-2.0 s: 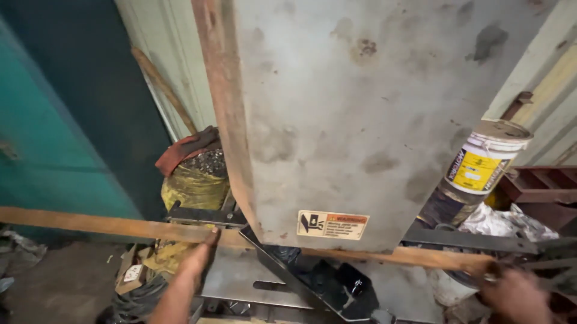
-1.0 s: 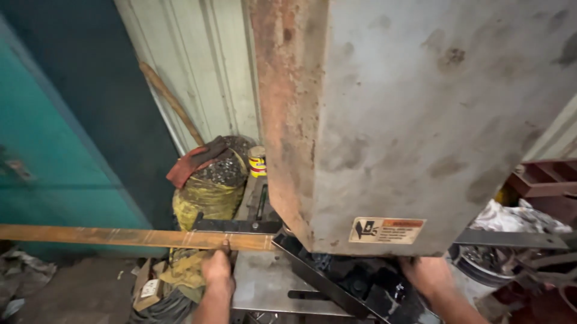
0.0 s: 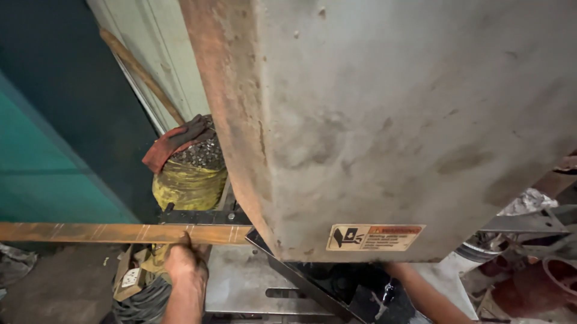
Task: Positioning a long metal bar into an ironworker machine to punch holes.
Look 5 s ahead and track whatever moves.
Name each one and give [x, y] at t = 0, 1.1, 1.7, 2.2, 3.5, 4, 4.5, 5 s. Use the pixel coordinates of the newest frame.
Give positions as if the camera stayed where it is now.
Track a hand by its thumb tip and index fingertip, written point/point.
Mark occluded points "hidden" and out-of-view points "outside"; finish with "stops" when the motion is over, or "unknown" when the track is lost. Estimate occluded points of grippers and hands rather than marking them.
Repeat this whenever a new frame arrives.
long rusty flat metal bar: [162, 234] [160, 230] [163, 232] [165, 239] [142, 241] [148, 242] [150, 241] [176, 239]
black hinged punch stripper guard: [332, 284] [332, 284] [330, 277] [347, 261] [342, 257] [339, 257] [343, 258] [339, 285]
left hand: [185, 235]/[184, 228] [192, 226]/[190, 226] [191, 226]/[187, 225] [199, 231]/[196, 232] [194, 233]/[187, 233] [193, 233]/[188, 233] [170, 233]/[176, 231] [167, 240]/[174, 237]
right hand: [400, 237]/[394, 227] [386, 224]/[383, 214] [411, 311]/[410, 290] [423, 235]/[426, 219] [417, 249]/[417, 237] [418, 244]/[420, 234] [425, 246]/[424, 228] [443, 322]/[445, 308]

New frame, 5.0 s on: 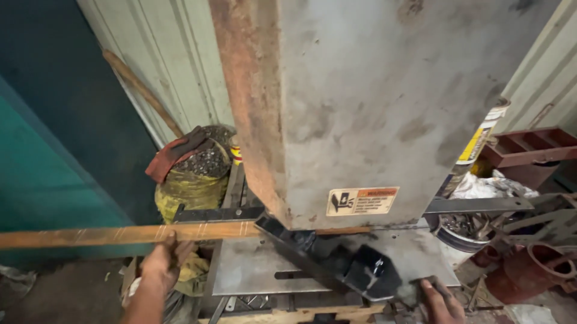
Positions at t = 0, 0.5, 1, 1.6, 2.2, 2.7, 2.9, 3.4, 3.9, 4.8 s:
long rusty flat metal bar: [180, 232] [191, 235] [196, 230] [197, 230] [197, 229] [195, 229] [197, 229] stops
black hinged punch stripper guard: [330, 258] [326, 262] [326, 262] [326, 262] [326, 262] [326, 262] [323, 259] [327, 227] [327, 227] [334, 244]
left hand: [172, 233]/[178, 231] [191, 234]/[199, 234] [204, 231]/[205, 227] [205, 229]/[204, 229] [205, 227]/[204, 224] [205, 227]/[204, 228] [203, 226]/[203, 228] [206, 230]/[198, 238] [204, 231]/[197, 239] [158, 232]/[164, 227]
right hand: [422, 286]/[423, 274] [384, 227]/[402, 215] [400, 230]/[413, 221] [399, 228]/[411, 219] [397, 226]/[416, 216] [405, 268]/[417, 249] [392, 297]/[397, 273] [400, 218]/[399, 205] [397, 218]/[407, 204] [414, 240]/[424, 227]

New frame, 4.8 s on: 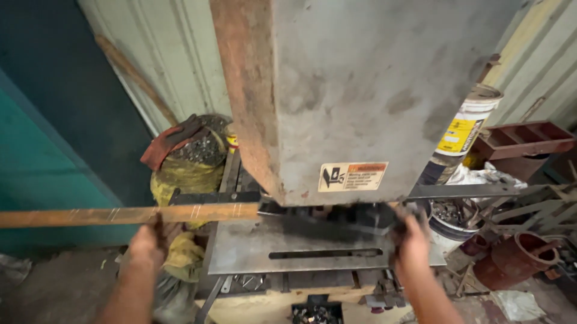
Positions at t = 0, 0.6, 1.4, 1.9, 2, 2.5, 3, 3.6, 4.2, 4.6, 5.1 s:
long rusty flat metal bar: [198, 213] [213, 209] [214, 211] [215, 209] [215, 210] [216, 209] [214, 210] [214, 206] [214, 204] [219, 204] [225, 204]
black hinged punch stripper guard: [330, 221] [322, 234] [322, 234] [322, 234] [322, 234] [321, 234] [321, 213] [321, 207] [318, 204] [324, 226] [313, 229]
left hand: [157, 212]/[163, 208] [197, 214]/[200, 210] [200, 211]/[202, 212] [201, 210]/[202, 211] [201, 209]/[202, 210] [202, 207]/[203, 207] [201, 207]/[199, 205] [196, 212]/[197, 207] [197, 207]/[196, 209] [161, 210]/[168, 207] [195, 204]/[200, 204]
right hand: [407, 216]/[417, 205] [418, 200]/[420, 210] [423, 201]/[426, 195] [424, 201]/[427, 196] [422, 202]/[426, 196] [395, 256]/[390, 255] [390, 199]/[392, 190] [386, 196]/[397, 182] [387, 192]/[398, 179] [408, 244]/[413, 229] [411, 198]/[415, 201]

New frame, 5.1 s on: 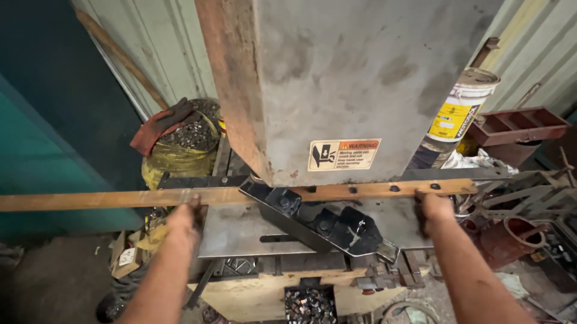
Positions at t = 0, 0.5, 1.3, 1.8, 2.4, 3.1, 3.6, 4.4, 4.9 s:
black hinged punch stripper guard: [317, 221] [317, 221] [317, 221] [317, 221] [315, 220] [316, 196] [317, 195] [319, 209] [319, 218]
left hand: [194, 196]/[198, 196] [195, 195]/[192, 192] [198, 196]/[199, 194] [197, 195]/[199, 195] [194, 193]/[196, 192] [195, 199]/[197, 198] [181, 199]/[182, 196] [169, 197]/[175, 194] [205, 197]/[212, 198]
right hand: [418, 188]/[421, 191] [414, 185]/[418, 181] [418, 188]/[424, 182] [418, 189]/[426, 181] [389, 242]/[383, 243] [384, 183]/[390, 169] [384, 184]/[392, 168] [405, 217]/[402, 212] [419, 183]/[425, 187]

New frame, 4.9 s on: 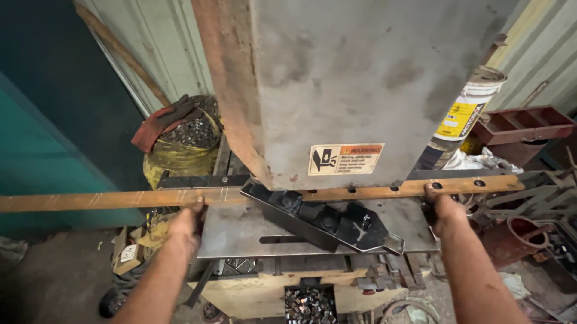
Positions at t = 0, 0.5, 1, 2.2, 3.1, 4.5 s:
black hinged punch stripper guard: [320, 219] [320, 219] [320, 219] [321, 192] [323, 195] [324, 217]
left hand: [202, 198]/[210, 199] [204, 201]/[201, 195] [204, 200]/[201, 197] [206, 196]/[202, 196] [183, 198]/[188, 196] [211, 197]/[208, 193]
right hand: [426, 186]/[433, 190] [428, 188]/[438, 184] [434, 189]/[442, 185] [398, 183]/[402, 173] [408, 179]/[405, 183] [423, 190]/[429, 186]

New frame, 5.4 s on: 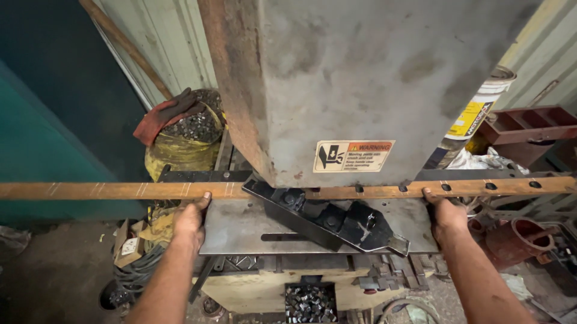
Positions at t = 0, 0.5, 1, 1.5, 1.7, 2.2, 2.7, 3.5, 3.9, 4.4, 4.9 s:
black hinged punch stripper guard: [325, 216] [324, 212] [323, 190] [323, 192] [322, 192] [325, 194] [323, 216] [323, 216] [323, 216] [323, 216] [325, 199]
left hand: [208, 194]/[206, 192] [208, 193]/[207, 190] [207, 193]/[204, 193] [207, 194]/[205, 195] [207, 194]/[204, 194] [209, 194]/[204, 199] [179, 193]/[183, 193] [212, 193]/[213, 193] [212, 193]/[211, 193] stops
right hand: [426, 190]/[431, 188] [401, 227]/[401, 220] [404, 178]/[406, 172] [400, 181]/[395, 182] [400, 182]/[397, 179] [404, 182]/[403, 172] [427, 199]/[437, 201] [435, 187]/[443, 183] [437, 190]/[445, 184] [424, 206]/[431, 202] [408, 210]/[410, 195]

